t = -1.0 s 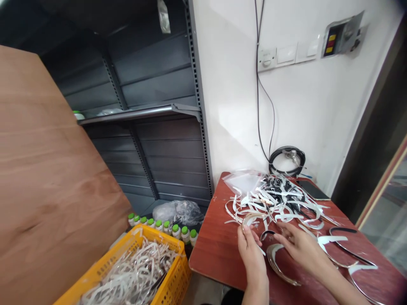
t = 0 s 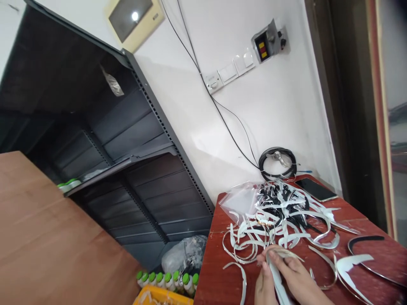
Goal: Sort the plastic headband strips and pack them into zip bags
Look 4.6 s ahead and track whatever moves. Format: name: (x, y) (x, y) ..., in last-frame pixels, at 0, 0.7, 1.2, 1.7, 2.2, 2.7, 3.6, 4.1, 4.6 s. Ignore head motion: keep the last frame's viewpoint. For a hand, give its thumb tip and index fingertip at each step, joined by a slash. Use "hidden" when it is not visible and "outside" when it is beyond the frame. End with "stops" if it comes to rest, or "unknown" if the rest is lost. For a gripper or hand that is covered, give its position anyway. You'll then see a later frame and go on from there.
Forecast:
bundle of white headband strips: (275, 267) (277, 251) (281, 256) (287, 260) (290, 265) (287, 264) (287, 269) (281, 256) (276, 268)
clear zip bag: hidden (241, 197) (234, 196) (219, 286) (220, 292) stops
left hand: (267, 264)/(274, 271) (252, 208)/(251, 211) (219, 204)/(219, 202) outside outside outside outside unknown
right hand: (269, 250)/(262, 254) (272, 237)/(264, 248) (274, 236)/(267, 244) (277, 237)/(271, 242) (278, 241)/(276, 245) (275, 247)/(273, 247) (274, 246)/(272, 247) (272, 241)/(270, 246) (264, 247)/(265, 253)

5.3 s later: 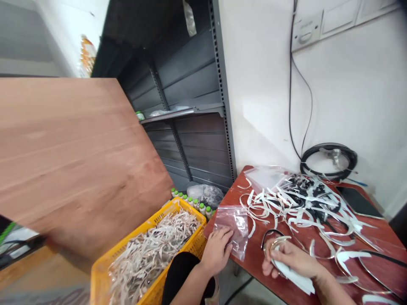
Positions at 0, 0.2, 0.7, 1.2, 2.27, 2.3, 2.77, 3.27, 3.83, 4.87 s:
bundle of white headband strips: (284, 265) (280, 264) (282, 256) (271, 250) (262, 260) (262, 261) (265, 258) (263, 262) (267, 261) (253, 255)
clear zip bag: (231, 229) (231, 235) (224, 230) (218, 239) (225, 229) (225, 229) (229, 224) (233, 231) (235, 232) (234, 226)
left hand: (229, 246)/(236, 233) (215, 251)/(231, 241) (242, 235)/(236, 223) (239, 240)/(235, 234) (240, 244)/(242, 245) (240, 244)/(242, 245) (239, 234)/(241, 241) (253, 240)/(251, 243) (255, 244)/(250, 243) (244, 232)/(246, 233)
right hand: (273, 254)/(270, 263) (266, 249)/(266, 258) (269, 238)/(266, 244) (259, 233)/(255, 238) (256, 243)/(253, 241) (256, 242)/(253, 241) (259, 239)/(256, 242) (255, 242)/(252, 244) (261, 240)/(257, 239) (245, 244)/(245, 257)

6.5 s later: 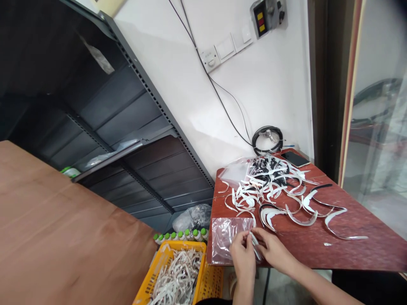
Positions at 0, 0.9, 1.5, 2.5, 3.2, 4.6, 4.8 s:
bundle of white headband strips: (252, 241) (243, 241) (236, 242) (246, 259) (241, 291) hidden hidden
clear zip bag: (231, 240) (235, 238) (233, 239) (233, 259) (246, 279) hidden hidden
left hand: (250, 235)/(252, 233) (255, 264)/(231, 239) (270, 280)/(250, 237) (243, 239)/(243, 239) (224, 266)/(227, 276) outside (199, 274)/(198, 268)
right hand: (258, 247)/(248, 231) (259, 249)/(252, 251) (258, 255)/(251, 251) (259, 256)/(255, 243) (269, 277)/(273, 282) unknown

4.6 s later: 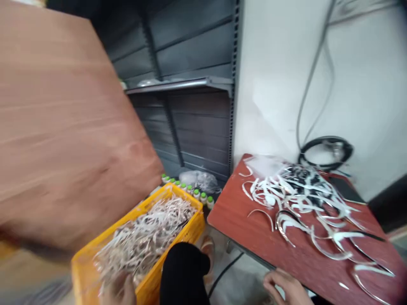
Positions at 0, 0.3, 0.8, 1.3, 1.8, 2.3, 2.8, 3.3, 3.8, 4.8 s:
small stack of white headband strips: (284, 225) (284, 225) (284, 225) (284, 225) (284, 225) (284, 225) (284, 225) (295, 221) (300, 230) (308, 233)
clear zip bag: hidden hidden hidden (279, 162) (278, 165) (284, 170) (287, 167) stops
left hand: (136, 275)/(134, 275) (210, 219)/(209, 214) (260, 215)/(262, 206) (259, 211)/(260, 206) (260, 212)/(261, 208) (264, 215)/(263, 211) (261, 214)/(264, 209) (256, 210)/(261, 212) (261, 213)/(261, 207) (285, 232)/(279, 228)

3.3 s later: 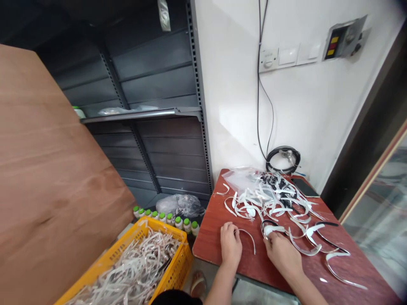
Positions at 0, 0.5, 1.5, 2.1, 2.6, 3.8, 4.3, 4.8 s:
small stack of white headband strips: (270, 230) (274, 238) (281, 239) (277, 242) (279, 243) (279, 243) (279, 243) (290, 242)
black headband strip: (262, 225) (262, 225) (250, 237) (245, 236) (245, 235) (226, 220) stops
single white headband strip: (249, 234) (249, 234) (249, 234) (249, 234) (249, 234) (248, 236) (262, 238) (279, 246)
left hand: (235, 231)/(240, 232) (238, 233)/(238, 227) (261, 247)/(257, 244) (255, 249)/(250, 244) (255, 248)/(250, 243) (244, 229)/(249, 230) (264, 235)/(259, 241) (281, 245)/(275, 241)
right hand: (268, 239)/(270, 241) (278, 257)/(274, 252) (285, 256)/(281, 256) (283, 257)/(276, 250) (302, 259)/(296, 253) (281, 261)/(278, 256) (288, 269)/(285, 252) (300, 264)/(294, 266)

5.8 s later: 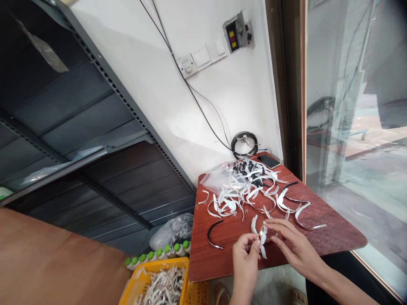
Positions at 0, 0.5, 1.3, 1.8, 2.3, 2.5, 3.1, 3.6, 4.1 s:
small stack of white headband strips: (254, 226) (254, 226) (254, 231) (238, 225) (250, 217) stops
single white headband strip: (263, 238) (261, 220) (255, 227) hidden hidden hidden hidden hidden hidden
clear zip bag: (219, 179) (219, 179) (219, 179) (219, 179) (219, 179) (220, 178) (213, 209) (234, 253) (227, 240)
left hand: (259, 239)/(263, 239) (245, 238)/(247, 231) (255, 247)/(257, 231) (245, 245)/(245, 232) (233, 200)/(235, 193) (234, 193)/(237, 189) (206, 222)/(206, 219) (240, 273)/(245, 261) (224, 265)/(234, 253)
right hand: (275, 238)/(265, 225) (278, 227)/(276, 230) (265, 233)/(265, 244) (253, 235)/(252, 241) (249, 234)/(248, 237) (248, 233)/(246, 235) (248, 230)/(248, 236) (261, 232)/(256, 233) (262, 230)/(257, 231)

